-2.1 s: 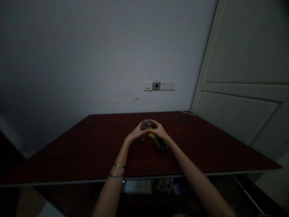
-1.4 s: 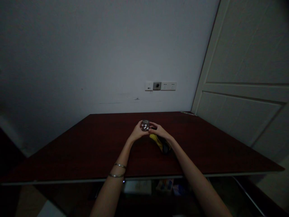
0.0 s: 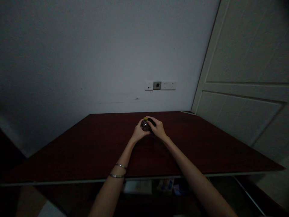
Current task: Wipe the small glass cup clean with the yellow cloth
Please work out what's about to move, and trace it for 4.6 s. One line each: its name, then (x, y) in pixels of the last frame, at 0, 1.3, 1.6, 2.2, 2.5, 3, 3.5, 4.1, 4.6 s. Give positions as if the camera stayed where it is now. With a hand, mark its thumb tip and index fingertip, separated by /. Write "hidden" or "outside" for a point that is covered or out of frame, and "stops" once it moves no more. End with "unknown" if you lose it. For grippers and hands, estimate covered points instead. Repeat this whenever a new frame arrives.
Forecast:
yellow and dark grey cloth: (150, 124) (148, 124) (150, 123) (151, 124) (150, 125) (149, 124) (157, 126) (157, 140) (156, 140)
left hand: (151, 132)/(145, 119) (149, 129)/(145, 120) (150, 129)/(147, 121) (151, 130)/(148, 123) (151, 131)/(148, 123) (150, 131)/(146, 122) (151, 130)/(146, 122) (149, 127)/(147, 124) (150, 127)/(149, 126)
right hand: (149, 122)/(146, 117) (147, 128)/(143, 122) (149, 123)/(147, 117) (151, 125)/(148, 119) (150, 127)/(146, 122) (149, 129)/(144, 124) (160, 116)/(157, 117) (147, 136)/(149, 119) (147, 133)/(147, 121)

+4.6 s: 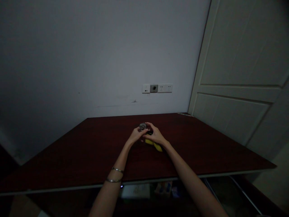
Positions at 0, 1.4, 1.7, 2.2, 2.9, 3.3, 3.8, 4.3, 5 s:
yellow and dark grey cloth: (154, 142) (158, 141) (156, 132) (150, 124) (146, 125) (147, 124) (146, 125) (145, 126) (147, 124)
left hand: (147, 130)/(147, 129) (147, 133)/(144, 123) (147, 134)/(143, 123) (148, 136)/(143, 122) (147, 134)/(143, 124) (147, 134)/(143, 123) (147, 136)/(143, 123) (145, 133)/(142, 123) (145, 134)/(143, 126)
right hand: (145, 136)/(145, 124) (148, 129)/(149, 126) (152, 119)/(155, 123) (144, 119)/(146, 120) (144, 125)/(142, 122) (144, 122)/(142, 120) (142, 124)/(140, 121) (141, 129)/(138, 125) (143, 121)/(142, 120)

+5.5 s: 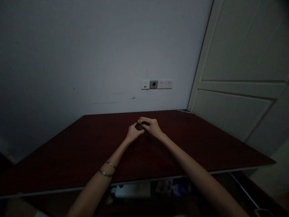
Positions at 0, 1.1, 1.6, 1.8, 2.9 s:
yellow and dark grey cloth: (144, 123) (148, 122) (148, 126) (152, 127) (153, 141)
right hand: (142, 124)/(138, 121) (145, 121)/(144, 118) (146, 124)/(144, 121) (155, 115)/(153, 115) (143, 135)/(143, 122)

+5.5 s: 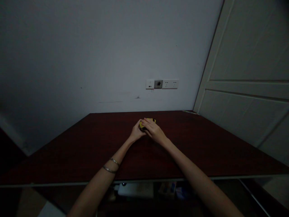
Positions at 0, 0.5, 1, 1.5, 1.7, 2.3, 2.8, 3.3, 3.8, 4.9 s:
yellow and dark grey cloth: (147, 124) (149, 124) (147, 124) (150, 123) (150, 124) (150, 125) (149, 123) (150, 124) (151, 125) (157, 142)
right hand: (146, 130)/(141, 124) (148, 125)/(144, 120) (146, 126)/(142, 121) (149, 122)/(147, 116) (148, 126)/(145, 120) (151, 130)/(144, 126) (147, 130)/(140, 125) (149, 128)/(145, 124) (151, 123)/(149, 120) (146, 136)/(147, 121)

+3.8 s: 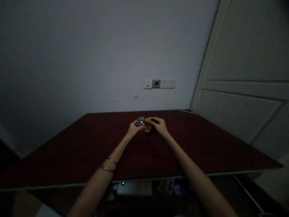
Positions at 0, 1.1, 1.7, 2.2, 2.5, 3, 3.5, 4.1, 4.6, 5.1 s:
yellow and dark grey cloth: (149, 125) (155, 141) (156, 140) (157, 140) (159, 140) (155, 138) (149, 121) stops
left hand: (145, 127)/(143, 121) (145, 126)/(146, 128) (147, 134)/(142, 118) (148, 134)/(146, 122) (147, 132)/(145, 122) (146, 129)/(140, 119) (148, 132)/(144, 120) (147, 130)/(144, 121) stops
right hand: (149, 122)/(147, 120) (145, 135)/(145, 120) (146, 125)/(145, 123) (146, 127)/(144, 124) (148, 126)/(148, 125) (153, 132)/(152, 125) (146, 119)/(145, 115) (144, 119)/(142, 116) (146, 118)/(143, 117) (146, 119)/(145, 117)

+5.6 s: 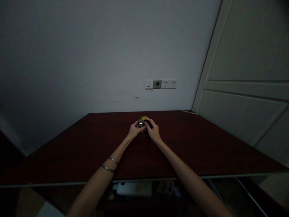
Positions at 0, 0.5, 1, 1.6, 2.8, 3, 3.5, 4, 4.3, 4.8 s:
left hand: (145, 127)/(143, 121) (147, 128)/(145, 121) (143, 123)/(143, 126) (142, 122)/(145, 130) (149, 132)/(143, 120) stops
right hand: (146, 123)/(144, 118) (150, 119)/(147, 117) (143, 132)/(146, 115) (143, 132)/(147, 116) (149, 120)/(148, 117) (147, 122)/(145, 117) (144, 118)/(142, 116) (143, 120)/(141, 118) (145, 120)/(143, 118) (148, 117)/(146, 116)

